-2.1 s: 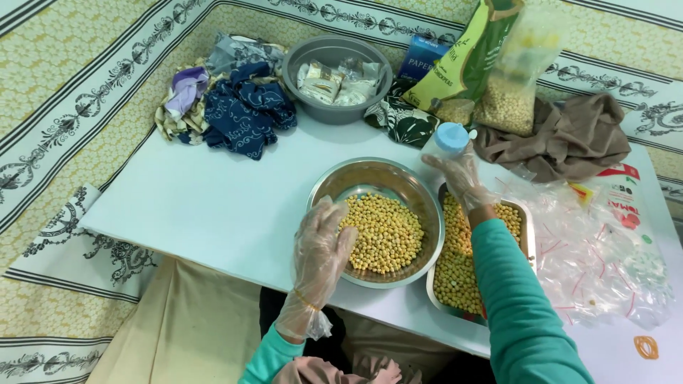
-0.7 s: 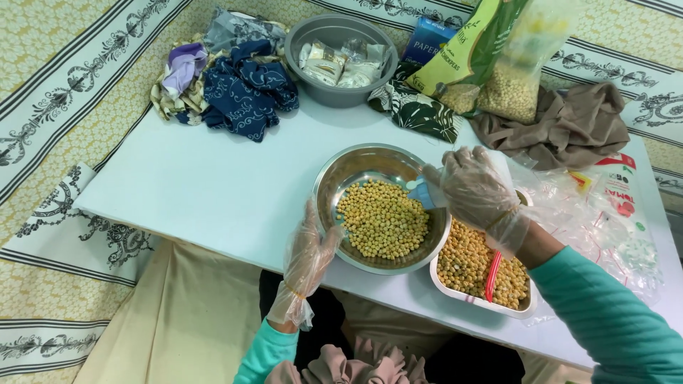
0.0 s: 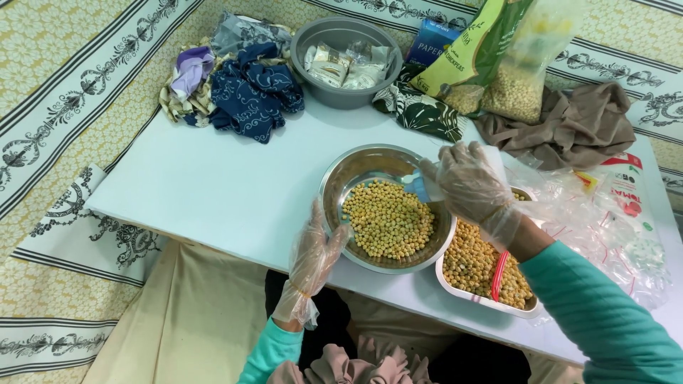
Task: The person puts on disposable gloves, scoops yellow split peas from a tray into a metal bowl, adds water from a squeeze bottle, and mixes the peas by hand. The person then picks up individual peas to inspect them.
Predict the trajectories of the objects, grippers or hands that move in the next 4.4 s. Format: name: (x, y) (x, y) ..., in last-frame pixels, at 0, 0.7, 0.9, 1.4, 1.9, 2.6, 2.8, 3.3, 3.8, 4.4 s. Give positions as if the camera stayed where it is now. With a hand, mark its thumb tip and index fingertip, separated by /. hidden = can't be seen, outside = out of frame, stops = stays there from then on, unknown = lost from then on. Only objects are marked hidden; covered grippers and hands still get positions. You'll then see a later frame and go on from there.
white squeeze bottle with blue cap: (457, 177) (447, 200) (447, 204) (447, 202) (432, 168) (444, 176) (433, 203) (441, 193) (443, 190) (442, 198)
left hand: (354, 228)/(320, 196) (407, 225)/(394, 176) (426, 244)/(410, 178) (453, 245)/(437, 188) (370, 140)/(418, 144) (400, 138)/(430, 153) (408, 173)/(434, 176) (450, 212)/(443, 181) (455, 215)/(454, 170) (444, 234)/(448, 172)
right hand: (447, 175)/(443, 171) (427, 195)/(436, 184) (414, 211)/(412, 194) (452, 228)/(449, 162) (402, 177)/(424, 130) (419, 184)/(437, 139) (409, 215)/(422, 172) (421, 204)/(437, 162) (425, 199)/(446, 158) (419, 208)/(429, 169)

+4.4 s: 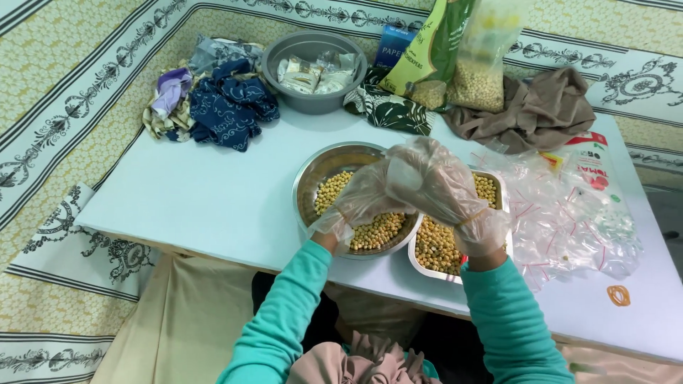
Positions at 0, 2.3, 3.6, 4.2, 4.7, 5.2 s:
white squeeze bottle with blue cap: (406, 174) hidden (437, 115) stops
portion of yellow peas: (368, 222) (368, 222) (365, 198) (359, 198) (354, 193) (360, 196)
left hand: (414, 210)/(413, 152) (445, 89)/(451, 67) (363, 241)/(350, 194) (349, 206)/(347, 185) (345, 215)/(346, 192) (362, 229)/(356, 192)
right hand: (385, 184)/(393, 148) (418, 129)/(446, 87) (387, 207)/(379, 171) (355, 201)/(354, 179) (370, 236)/(362, 204) (373, 214)/(378, 192)

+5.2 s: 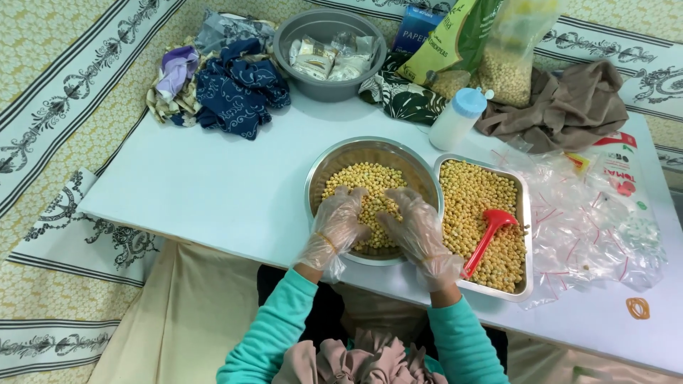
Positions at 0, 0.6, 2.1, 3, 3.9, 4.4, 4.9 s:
portion of yellow peas: (369, 201) (370, 200) (365, 213) (367, 205) (364, 229) (364, 207) (372, 216)
left hand: (370, 233)/(365, 194) (370, 215)/(362, 185) (355, 215)/(347, 164) (375, 214)/(364, 185) (344, 184)/(342, 173) (357, 241)/(351, 218) (356, 198)/(352, 183)
right hand: (382, 220)/(388, 195) (366, 213)/(378, 186) (355, 201)/(355, 182) (369, 210)/(366, 196) (336, 203)/(347, 182) (378, 240)/(363, 198) (363, 201)/(367, 174)

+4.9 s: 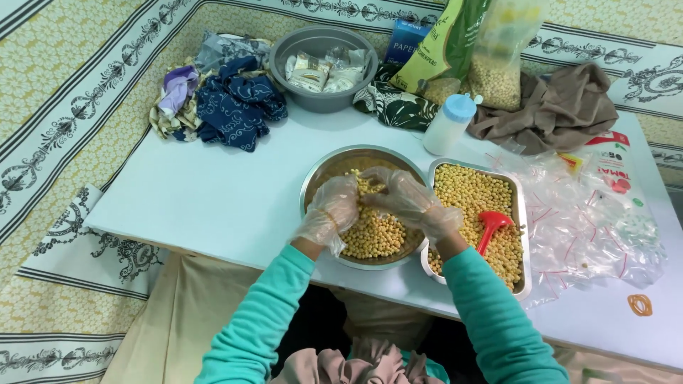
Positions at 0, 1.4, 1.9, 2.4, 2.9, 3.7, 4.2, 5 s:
portion of yellow peas: (371, 220) (362, 208) (353, 219) (359, 207) (366, 204) (371, 233) (368, 217) (354, 214)
left hand: (356, 203)/(352, 188) (352, 221)/(347, 183) (342, 192)/(342, 168) (351, 226)/(348, 202) (349, 211)/(340, 195) (357, 231)/(354, 208) (357, 233)/(352, 209) (326, 193)/(325, 181)
right hand: (362, 204)/(365, 179) (383, 250)/(379, 213) (350, 199)/(342, 185) (396, 233)/(375, 229) (361, 243)/(345, 211) (366, 223)/(366, 206) (381, 222)/(374, 191) (318, 241)/(322, 219)

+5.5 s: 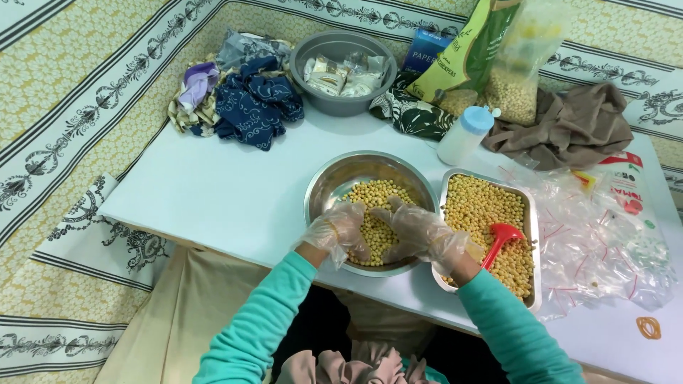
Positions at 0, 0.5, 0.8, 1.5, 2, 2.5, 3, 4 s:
portion of yellow peas: (376, 218) (384, 219) (379, 222) (374, 200) (379, 219) (386, 221) (378, 215) (380, 211)
left hand: (363, 257)/(358, 226) (371, 213)/(373, 208) (379, 239)/(369, 224) (381, 217)/(380, 220) (364, 205)/(373, 206) (373, 212)/(371, 202) (378, 227)/(375, 208) (379, 226)/(373, 220)
right hand: (387, 259)/(368, 207) (381, 229)/(384, 198) (376, 225)/(386, 185) (377, 234)/(383, 224) (359, 216)/(360, 190) (397, 217)/(393, 201) (388, 221)/(374, 206) (371, 232)/(381, 206)

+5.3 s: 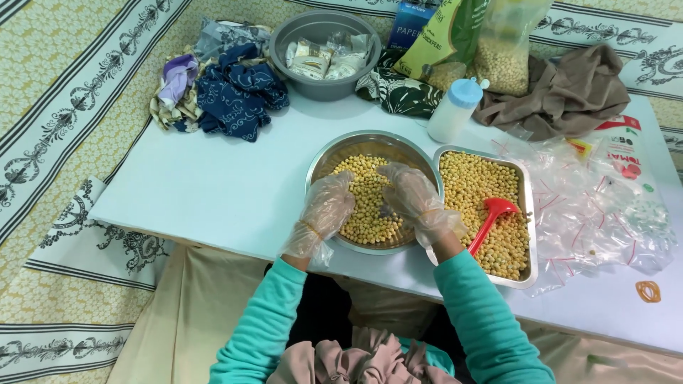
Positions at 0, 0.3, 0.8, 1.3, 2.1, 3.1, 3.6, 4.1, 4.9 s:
left hand: (357, 187)/(352, 176) (357, 204)/(355, 188) (356, 211)/(359, 190) (359, 196)/(355, 178) (362, 227)/(361, 214) (371, 198)/(378, 194) (489, 228)/(501, 219) (568, 303)/(579, 295) (549, 295)/(564, 285)
right hand: (384, 193)/(377, 172) (374, 213)/(366, 200) (385, 200)/(385, 192) (395, 200)/(388, 196) (369, 228)/(362, 211) (372, 197)/(374, 189) (499, 236)/(496, 220) (594, 287)/(607, 276) (575, 283)/(589, 285)

